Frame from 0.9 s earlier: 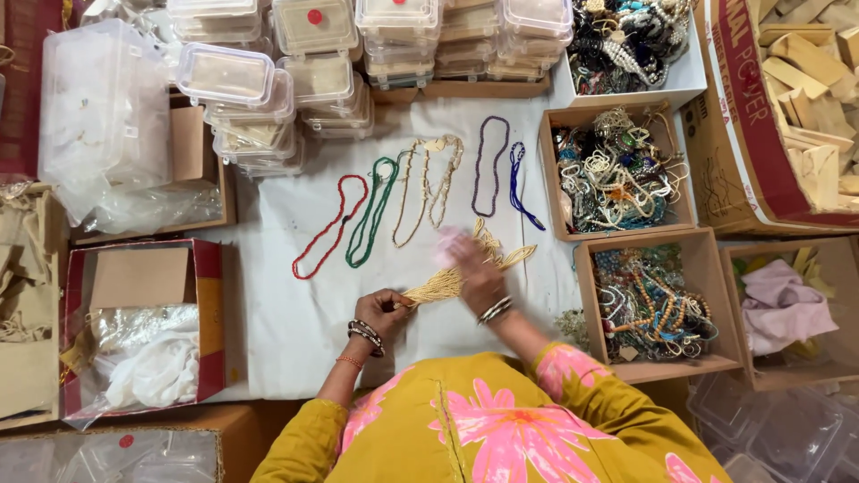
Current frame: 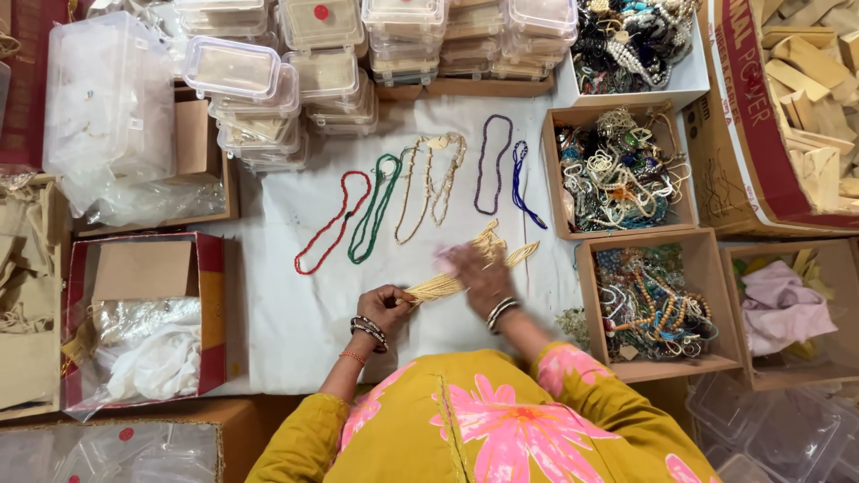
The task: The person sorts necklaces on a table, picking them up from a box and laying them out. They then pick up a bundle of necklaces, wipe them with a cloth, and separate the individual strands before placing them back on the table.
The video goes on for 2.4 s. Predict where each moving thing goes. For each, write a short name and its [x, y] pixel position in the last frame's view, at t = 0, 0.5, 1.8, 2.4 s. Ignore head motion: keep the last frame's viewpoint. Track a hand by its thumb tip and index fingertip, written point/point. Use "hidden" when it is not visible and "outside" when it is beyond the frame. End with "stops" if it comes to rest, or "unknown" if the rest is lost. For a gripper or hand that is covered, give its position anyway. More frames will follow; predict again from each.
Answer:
bundle of golden bead necklaces: [448, 280] [474, 260] [442, 262] [433, 271]
small pink cloth: [450, 258] [494, 271] [465, 233] [428, 248]
left hand: [408, 303]/[410, 300] [449, 259]/[448, 255] [405, 293]/[406, 287] [406, 297]/[407, 295]
right hand: [471, 276]/[445, 256] [511, 272]/[508, 264] [486, 251]/[468, 229] [452, 263]/[420, 247]

